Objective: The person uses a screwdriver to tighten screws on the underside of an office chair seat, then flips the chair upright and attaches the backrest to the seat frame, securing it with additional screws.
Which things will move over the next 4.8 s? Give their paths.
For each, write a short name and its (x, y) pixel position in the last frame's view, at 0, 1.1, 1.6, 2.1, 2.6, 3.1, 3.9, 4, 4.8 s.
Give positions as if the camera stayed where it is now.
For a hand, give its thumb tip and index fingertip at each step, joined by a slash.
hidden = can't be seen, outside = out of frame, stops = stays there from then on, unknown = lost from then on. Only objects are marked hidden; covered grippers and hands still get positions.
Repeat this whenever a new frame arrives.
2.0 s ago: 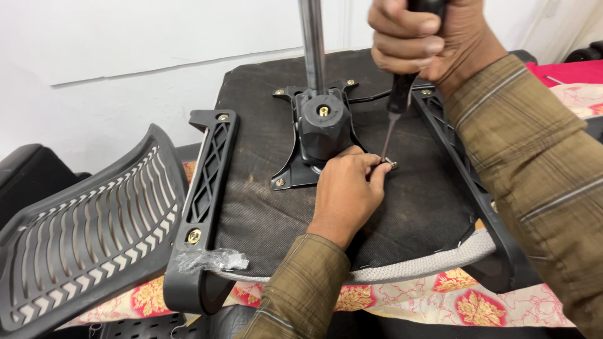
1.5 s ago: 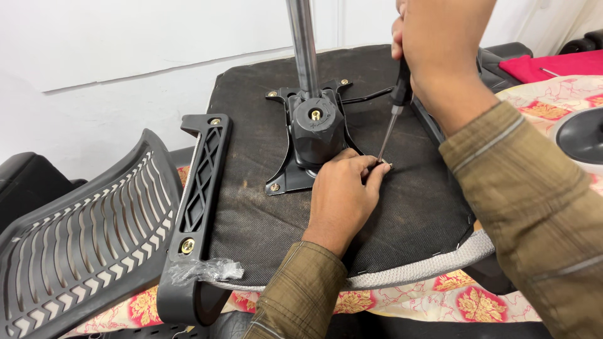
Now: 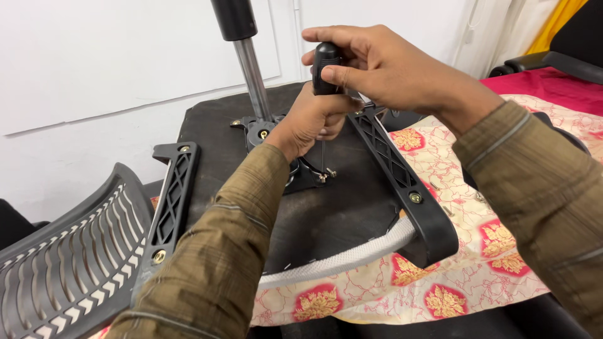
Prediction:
black-handled screwdriver: (325, 108) (313, 113) (310, 108) (327, 95) (314, 117) (328, 102) (320, 107) (317, 106) (320, 96)
left hand: (359, 103)/(344, 102) (345, 89)/(332, 90) (327, 65)/(331, 77) (352, 66)/(330, 68) (346, 93)/(336, 97) (347, 60)/(348, 78) (346, 67)/(334, 75) (342, 70)/(343, 77) (350, 91)/(338, 96)
right hand: (327, 75)/(308, 41) (308, 77)/(295, 60) (304, 65)/(302, 55) (314, 59)/(321, 34) (313, 69)/(295, 48) (316, 57)/(330, 44) (313, 68)/(309, 54) (305, 68)/(305, 61) (279, 17)/(309, 57)

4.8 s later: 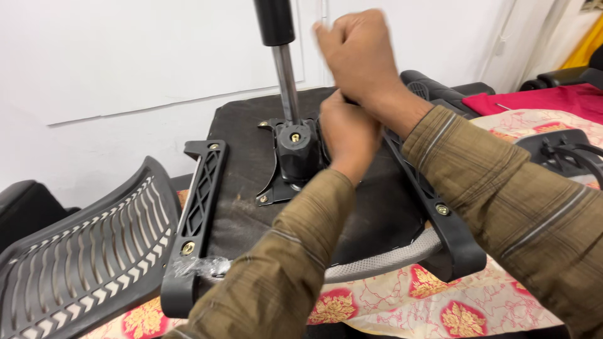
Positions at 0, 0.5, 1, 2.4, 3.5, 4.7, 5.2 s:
black-handled screwdriver: (351, 102) (351, 109) (359, 121) (366, 119) (354, 113) (354, 118) (350, 116)
left hand: (380, 98)/(367, 103) (379, 122)/(369, 122) (352, 184)/(350, 174) (359, 188)/(351, 185) (354, 186)/(346, 184) stops
right hand: (317, 27)/(344, 65) (320, 41)/(345, 72) (345, 51)/(373, 75) (377, 119)/(359, 107) (344, 87)/(346, 58) (352, 96)/(341, 66) (352, 90)/(337, 61)

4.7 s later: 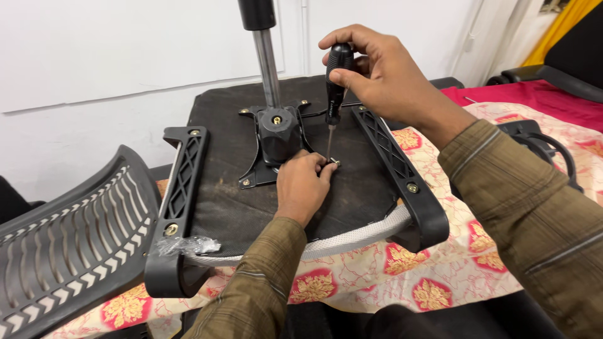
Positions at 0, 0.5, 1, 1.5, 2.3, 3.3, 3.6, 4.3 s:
black-handled screwdriver: (334, 99) (331, 97) (335, 97) (325, 93) (324, 96) (322, 107) (330, 107) (319, 106)
right hand: (332, 77)/(322, 47) (332, 71)/(318, 41) (330, 61)/(344, 58) (320, 67)/(318, 54) (318, 63)/(312, 42) (303, 47)/(318, 69) (312, 37)/(329, 54) (296, 39)/(312, 63)

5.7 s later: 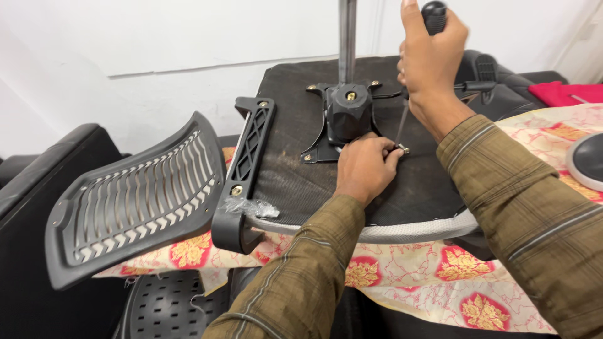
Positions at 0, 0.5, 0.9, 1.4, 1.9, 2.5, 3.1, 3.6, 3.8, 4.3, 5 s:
black-handled screwdriver: (412, 83) (401, 74) (424, 82) (425, 90) (419, 86) (418, 93) (406, 97) (405, 88) (396, 84) (423, 87) (414, 80)
right hand: (409, 2)/(415, 34) (391, 9)/(390, 20) outside/(439, 16) (439, 95)/(425, 81) (422, 85)/(428, 80) (429, 104)/(420, 102) (419, 103)/(415, 82) (390, 80)/(389, 77) (369, 22)/(395, 38) (422, 2)/(436, 36) outside/(424, 21)

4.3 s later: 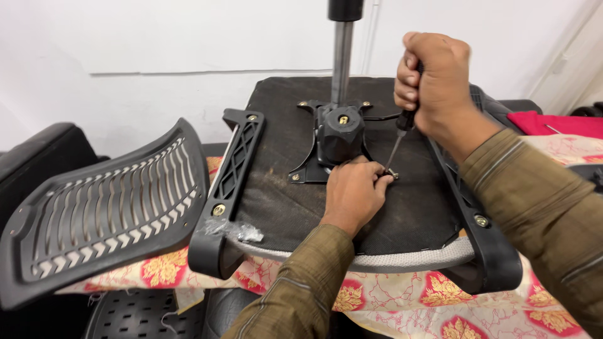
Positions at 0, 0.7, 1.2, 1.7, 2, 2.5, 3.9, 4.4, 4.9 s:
black-handled screwdriver: (408, 115) (399, 107) (403, 107) (393, 107) (407, 111) (387, 108) (403, 103) (408, 100) (398, 99)
right hand: (407, 36)/(420, 69) (399, 23)/(408, 53) (406, 34)/(404, 55) (383, 23)/(404, 56) (425, 22)/(418, 61) (362, 34)/(391, 61) (421, 20)/(403, 44) (413, 69)/(414, 39) (412, 68)/(402, 37)

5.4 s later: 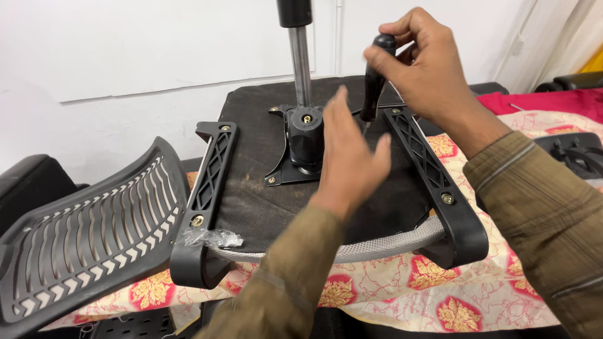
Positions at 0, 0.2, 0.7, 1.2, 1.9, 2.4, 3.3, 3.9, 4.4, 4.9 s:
black-handled screwdriver: (372, 96) (370, 97) (366, 98) (360, 107) (358, 106) (357, 105) (368, 97) (365, 96) (362, 103) (362, 106)
left hand: (387, 135)/(347, 84) (402, 78)/(375, 54) (400, 70)/(383, 65) (391, 75)/(383, 77) (385, 60)/(373, 67) (383, 66)/(373, 75) (392, 67)/(376, 66) (387, 62)/(378, 64) (391, 69)/(380, 70) (391, 78)/(384, 83)
right hand: (365, 55)/(380, 36) (368, 52)/(372, 40) (367, 55)/(371, 39) (356, 54)/(361, 46) (359, 52)/(358, 41) (357, 52)/(360, 42) (358, 55)/(367, 44) (358, 50)/(365, 41) (356, 50)/(361, 40) (352, 53)/(360, 41)

